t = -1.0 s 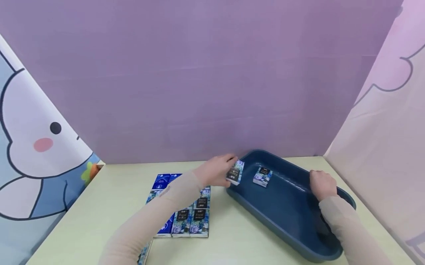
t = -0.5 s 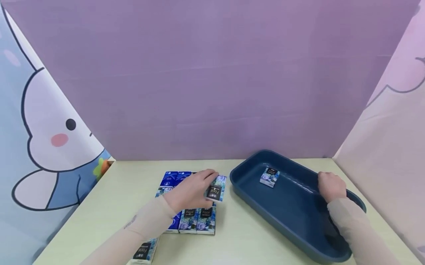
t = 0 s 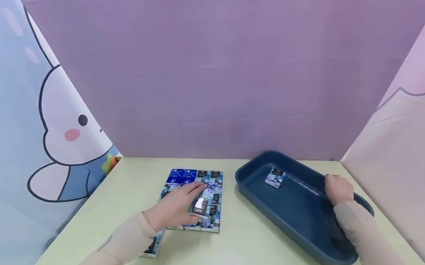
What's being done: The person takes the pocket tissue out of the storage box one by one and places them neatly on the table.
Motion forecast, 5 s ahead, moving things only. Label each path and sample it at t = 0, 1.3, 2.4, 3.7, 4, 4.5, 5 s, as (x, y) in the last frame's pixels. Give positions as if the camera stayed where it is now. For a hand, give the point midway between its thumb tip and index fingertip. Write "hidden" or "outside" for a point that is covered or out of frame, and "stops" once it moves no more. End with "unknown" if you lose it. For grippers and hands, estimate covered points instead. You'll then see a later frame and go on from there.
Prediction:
floral pocket tissue pack with black label: (201, 204) (178, 249) (170, 250) (172, 242) (171, 242) (171, 243) hidden
left hand: (202, 201) (183, 249) (176, 253) (173, 248) (173, 247) (220, 203) unknown

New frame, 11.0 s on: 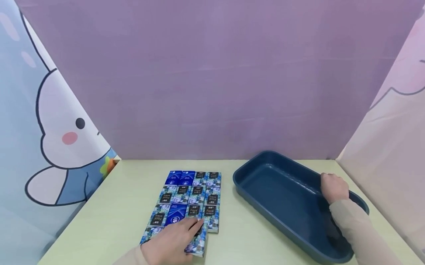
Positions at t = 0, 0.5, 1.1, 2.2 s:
floral pocket tissue pack with black label: (196, 240) (191, 248) (191, 249) hidden
left hand: (199, 240) (196, 250) (192, 251) unknown

